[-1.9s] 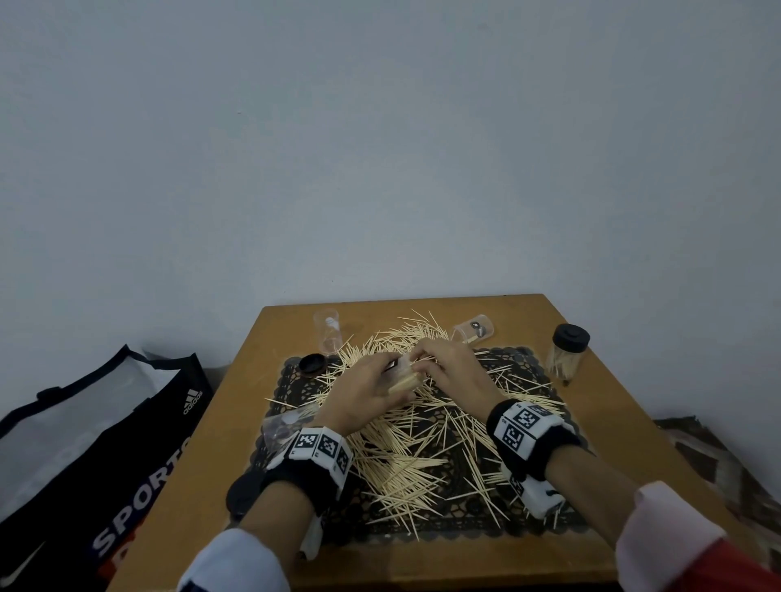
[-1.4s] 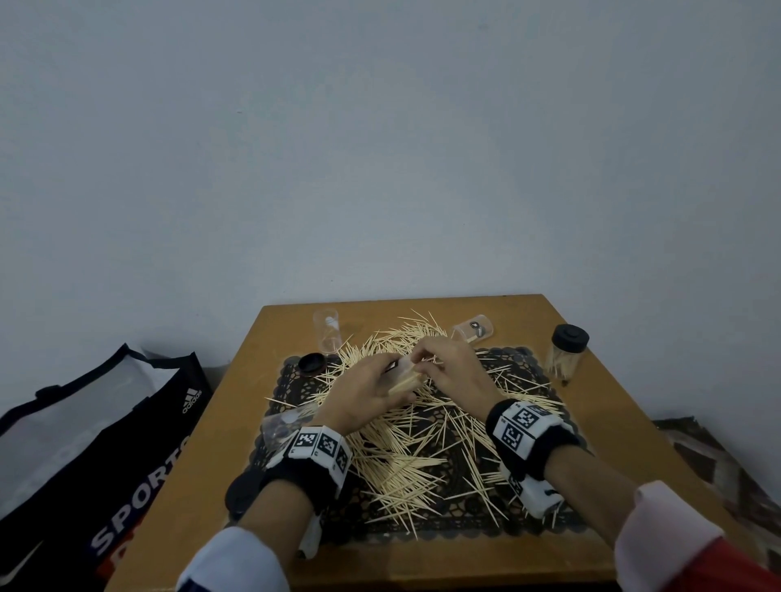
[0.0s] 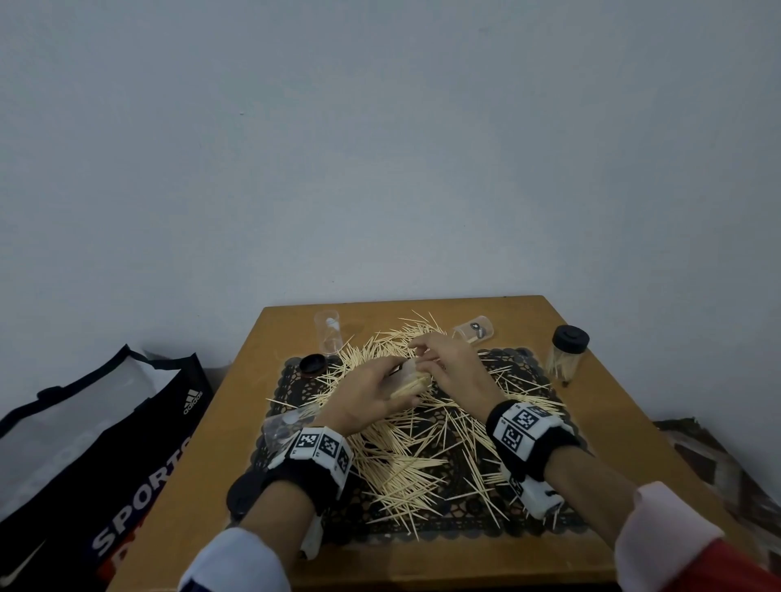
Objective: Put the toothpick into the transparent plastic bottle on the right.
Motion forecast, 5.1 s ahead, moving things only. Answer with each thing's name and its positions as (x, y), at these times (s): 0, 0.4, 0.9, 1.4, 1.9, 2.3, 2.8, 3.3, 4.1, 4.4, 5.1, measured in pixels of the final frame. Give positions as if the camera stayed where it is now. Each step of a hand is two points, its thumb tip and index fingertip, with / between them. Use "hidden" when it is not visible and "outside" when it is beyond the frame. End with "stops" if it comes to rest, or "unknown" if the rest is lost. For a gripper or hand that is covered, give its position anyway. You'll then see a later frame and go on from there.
small clear plastic bottle: (406, 380) (406, 379) (384, 358) (384, 360) (384, 361) (385, 363) (391, 370) (399, 372) (406, 377) (407, 379) (398, 369)
small bunch of toothpicks: hidden hidden hidden hidden (424, 392) (423, 385) (415, 364) (408, 364) hidden hidden hidden
left hand: (422, 397)/(408, 360) (425, 398)/(410, 365) (408, 365)/(383, 340) (405, 371)/(377, 338) (402, 374)/(378, 344) (397, 378)/(374, 346) (403, 387)/(386, 349) (414, 390)/(397, 361) (421, 399)/(404, 361) (424, 399)/(407, 362) (406, 390)/(395, 344)
right hand: (420, 361)/(409, 344) (416, 360)/(426, 356) (418, 364)/(416, 340) (407, 408)/(413, 375) (417, 396)/(427, 381) (426, 379)/(432, 378) (424, 359)/(424, 364) (417, 372)/(406, 358) (440, 380)/(398, 337) (430, 373)/(400, 326) (399, 380)/(396, 350)

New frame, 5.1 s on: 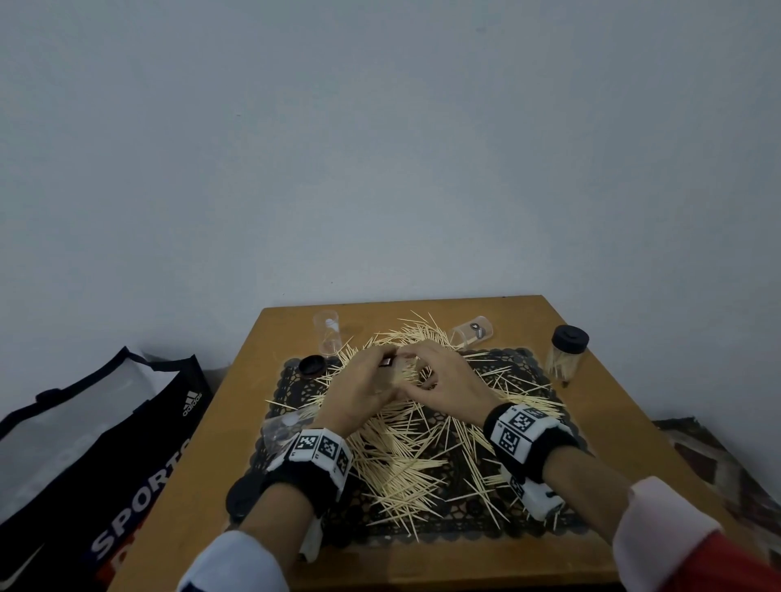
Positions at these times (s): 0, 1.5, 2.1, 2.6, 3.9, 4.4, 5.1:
small bunch of toothpicks: hidden (469, 396) (465, 396) (457, 387) (422, 369) (414, 369) hidden
left hand: (406, 391)/(394, 345) (404, 397)/(395, 362) stops
right hand: (399, 381)/(396, 350) (471, 408)/(472, 365) (475, 409)/(478, 399) (468, 395)/(469, 388) (428, 371)/(430, 382) (418, 372)/(412, 363) (427, 342)/(403, 331)

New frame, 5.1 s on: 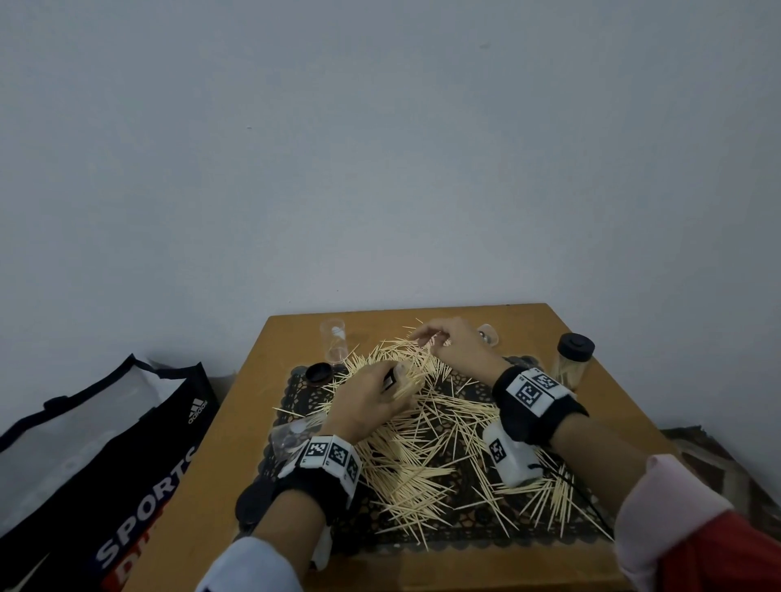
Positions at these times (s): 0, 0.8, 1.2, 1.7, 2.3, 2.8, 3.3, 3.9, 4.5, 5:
small bunch of toothpicks: hidden hidden hidden (457, 405) (451, 402) (451, 401) (460, 374) (429, 327) (409, 351) (408, 364)
right hand: (434, 350)/(410, 339) (410, 356)/(409, 350) (417, 361)/(409, 356) (462, 434)/(468, 400) (462, 408)/(462, 398) (464, 395)/(463, 389) (455, 386)/(465, 391) (423, 333)/(423, 332) (406, 360)/(399, 350) (412, 344)/(397, 341)

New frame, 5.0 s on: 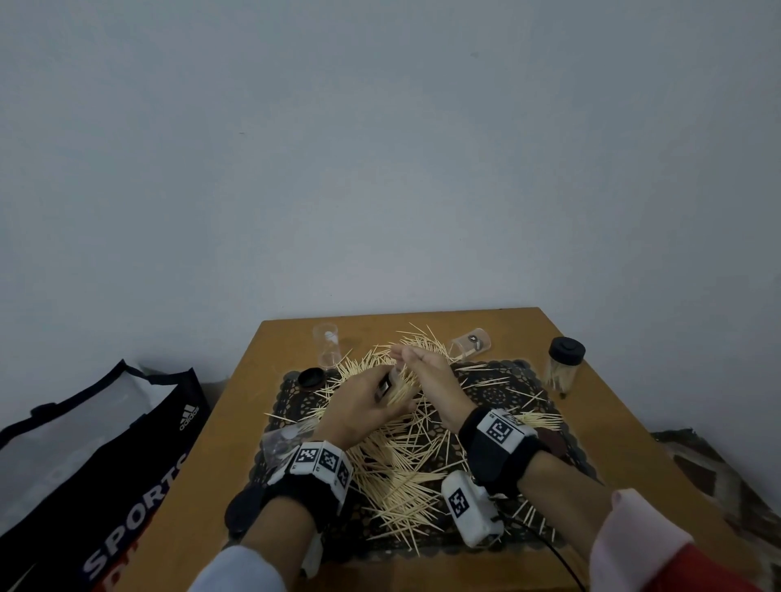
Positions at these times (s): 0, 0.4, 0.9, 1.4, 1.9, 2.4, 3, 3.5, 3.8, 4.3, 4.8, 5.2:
small clear plastic bottle: (397, 385) (394, 381) (396, 382) (396, 379) (384, 375) (383, 377) (381, 378) (395, 384) stops
small bunch of toothpicks: hidden hidden hidden hidden hidden (414, 405) (437, 379) (406, 369) (405, 365) (399, 365) hidden hidden
left hand: (418, 401)/(402, 377) (416, 398)/(400, 373) (418, 399)/(400, 372) (415, 397)/(398, 372) (402, 390)/(383, 358) (402, 390)/(383, 363) (399, 393)/(379, 367) (412, 404)/(395, 378) (413, 398)/(394, 373) (415, 397)/(397, 375) stops
right hand: (404, 349)/(390, 346) (403, 360)/(406, 358) (403, 364)/(401, 358) (413, 356)/(404, 356) (401, 424)/(415, 394) (418, 402)/(420, 392) (434, 372)/(438, 380) (403, 366)/(404, 367) (406, 374)/(400, 358) (400, 363)/(394, 351) (381, 345)/(374, 322) (398, 348)/(398, 336)

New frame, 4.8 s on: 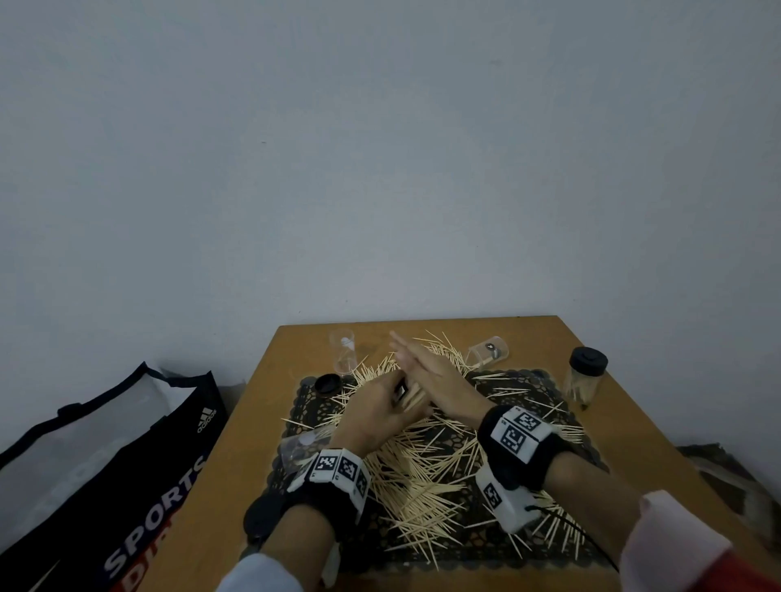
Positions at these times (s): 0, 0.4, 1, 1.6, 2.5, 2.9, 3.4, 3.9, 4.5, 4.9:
small clear plastic bottle: (410, 391) (410, 387) (396, 381) (397, 382) (398, 384) (410, 392) stops
small bunch of toothpicks: hidden hidden hidden (428, 413) (446, 379) (428, 385) (428, 380) (418, 372) hidden hidden
left hand: (434, 405)/(415, 387) (434, 400)/(415, 385) (414, 390)/(390, 361) (416, 391)/(393, 360) (418, 394)/(396, 380) (427, 411)/(411, 380) stops
right hand: (399, 353)/(392, 329) (416, 356)/(415, 343) (415, 430)/(430, 398) (429, 417)/(433, 402) (444, 377)/(446, 383) (430, 382)/(434, 386) (429, 384)/(426, 376) (428, 360)/(424, 358) (417, 371)/(413, 364) (429, 374)/(424, 368)

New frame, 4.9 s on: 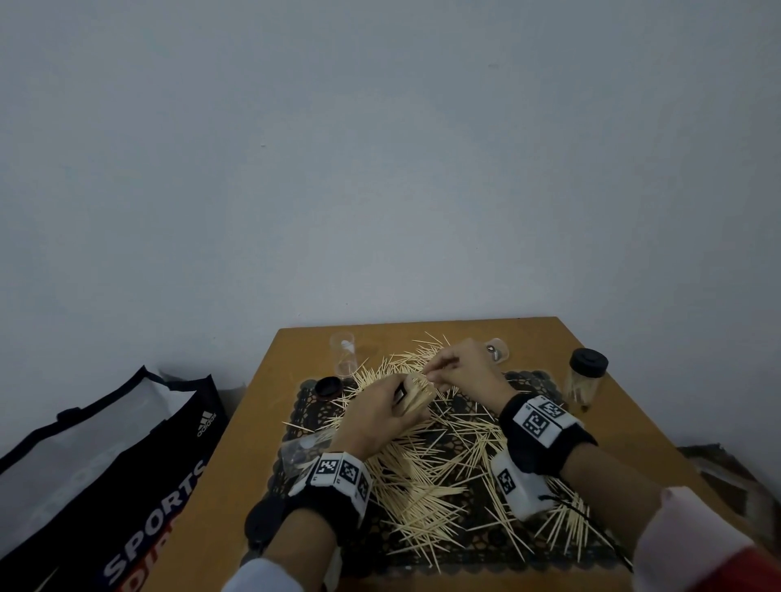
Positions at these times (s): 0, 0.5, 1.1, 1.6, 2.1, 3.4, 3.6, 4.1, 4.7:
small bunch of toothpicks: hidden hidden hidden hidden hidden (474, 417) (463, 398) (453, 341) (427, 373)
left hand: (432, 410)/(415, 387) (429, 401)/(412, 385) (424, 409)/(410, 369) (422, 409)/(406, 362) (429, 408)/(412, 372) (432, 420)/(418, 386) stops
right hand: (429, 377)/(425, 371) (411, 376)/(409, 352) (419, 410)/(404, 367) (421, 399)/(413, 369) (425, 371)/(427, 360) (484, 422)/(499, 425) (464, 406)/(474, 409) (449, 337)/(447, 333) (425, 364)/(426, 363)

